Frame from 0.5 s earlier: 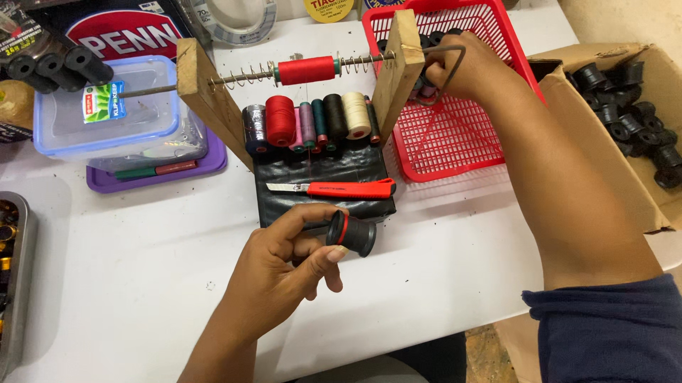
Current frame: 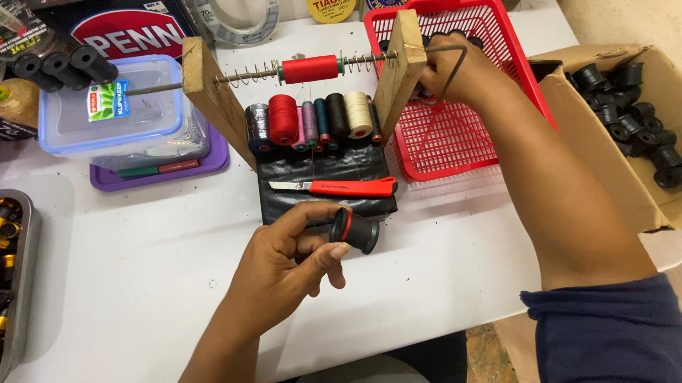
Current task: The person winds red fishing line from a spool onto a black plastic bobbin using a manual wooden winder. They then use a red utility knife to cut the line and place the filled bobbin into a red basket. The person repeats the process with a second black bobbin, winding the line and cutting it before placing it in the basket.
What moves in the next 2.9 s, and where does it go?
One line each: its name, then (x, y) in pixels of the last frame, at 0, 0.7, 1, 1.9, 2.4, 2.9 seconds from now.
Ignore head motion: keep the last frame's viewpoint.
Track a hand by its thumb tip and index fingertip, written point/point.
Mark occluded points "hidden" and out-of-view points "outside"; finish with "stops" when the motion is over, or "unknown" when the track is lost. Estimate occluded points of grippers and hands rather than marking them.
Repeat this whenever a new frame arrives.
black plastic bobbin with a red line band: (355, 231) (357, 230) (357, 232) (356, 228) (315, 199) (352, 171)
left hand: (343, 248)/(346, 217) (345, 249)/(348, 218) (343, 250)/(347, 219) (344, 249)/(348, 213) (307, 218)/(303, 181) (328, 215)/(318, 184)
right hand: (419, 63)/(430, 75) (421, 93)/(432, 106) (420, 93)/(432, 104) (517, 96)/(482, 99) (324, 221)/(315, 179) (360, 192)/(359, 159)

